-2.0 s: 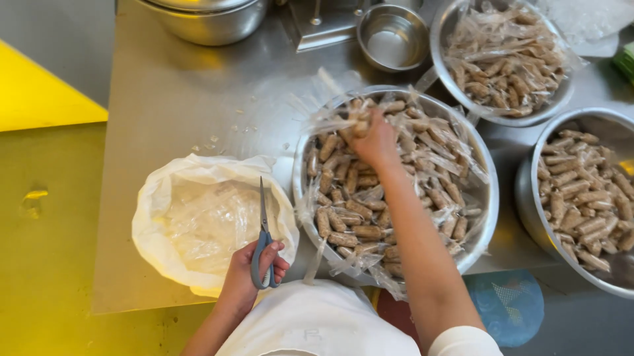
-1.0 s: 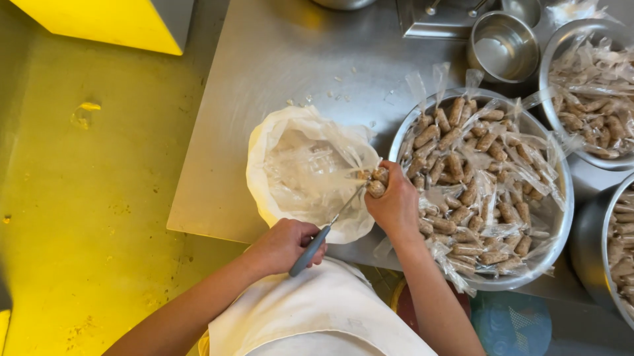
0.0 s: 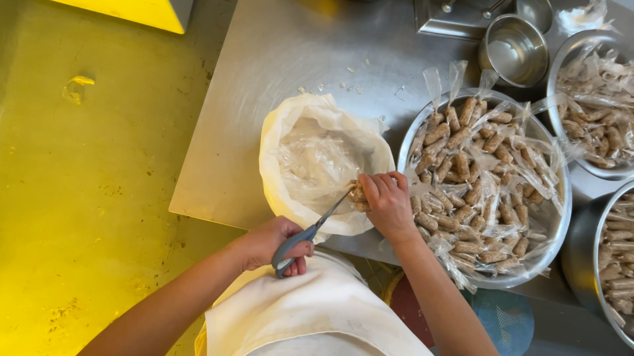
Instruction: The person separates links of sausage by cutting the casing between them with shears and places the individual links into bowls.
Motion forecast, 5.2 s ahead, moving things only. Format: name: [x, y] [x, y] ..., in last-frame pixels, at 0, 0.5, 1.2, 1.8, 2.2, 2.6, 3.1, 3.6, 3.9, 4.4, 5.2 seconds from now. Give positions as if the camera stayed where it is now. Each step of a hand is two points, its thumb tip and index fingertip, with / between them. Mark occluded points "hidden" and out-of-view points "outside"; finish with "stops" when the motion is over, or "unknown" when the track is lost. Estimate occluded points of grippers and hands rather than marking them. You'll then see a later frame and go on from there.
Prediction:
gray-handled scissors: [312, 230] [311, 227] [353, 238] [350, 226] [350, 227] [348, 228] [344, 227] [338, 226] [318, 217] [322, 210] [358, 215]
bunch of plastic-cased sausages: [360, 194] [370, 188] [418, 156] [414, 157] [412, 164] [401, 172] [402, 176] [388, 179] [432, 197] hidden hidden
left hand: [314, 253]/[310, 260] [313, 249]/[309, 254] [353, 258]/[352, 273] [354, 246]/[352, 258] [357, 247]/[353, 260] [356, 247]/[353, 259] [350, 246]/[350, 258] [345, 239]/[347, 255] [326, 225]/[330, 239] [327, 217]/[333, 229] [366, 220]/[368, 230]
right hand: [373, 188]/[362, 177] [381, 183]/[372, 171] [421, 148]/[419, 138] [408, 153]/[407, 145] [409, 160]/[408, 150] [400, 166]/[397, 156] [400, 170]/[402, 163] [383, 174]/[387, 168] [431, 189]/[438, 184] [479, 181]/[490, 174] [450, 189]/[476, 179]

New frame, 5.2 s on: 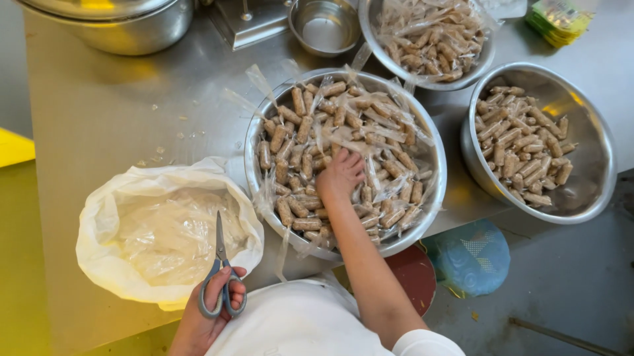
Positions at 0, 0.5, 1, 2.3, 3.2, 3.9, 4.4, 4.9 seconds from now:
gray-handled scissors: [221, 264] [246, 253] [248, 248] [248, 249] [250, 238] [229, 244] [211, 285] [176, 306]
bunch of plastic-cased sausages: hidden [355, 172] [390, 157] [353, 209] [419, 139] [425, 143] [276, 198] [237, 222]
left hand: [229, 265]/[243, 271] [254, 255]/[268, 262] [258, 250]/[270, 256] [258, 252]/[270, 258] [262, 243]/[271, 250] [245, 251]/[251, 255] [213, 306]/[206, 307] [179, 332]/[172, 333]
right hand: [327, 176]/[343, 155] [364, 185]/[354, 166] [393, 168]/[396, 152] [374, 222]/[355, 205] [412, 149]/[419, 154] [406, 158]/[420, 143] [268, 219]/[266, 195] [241, 243]/[232, 219]

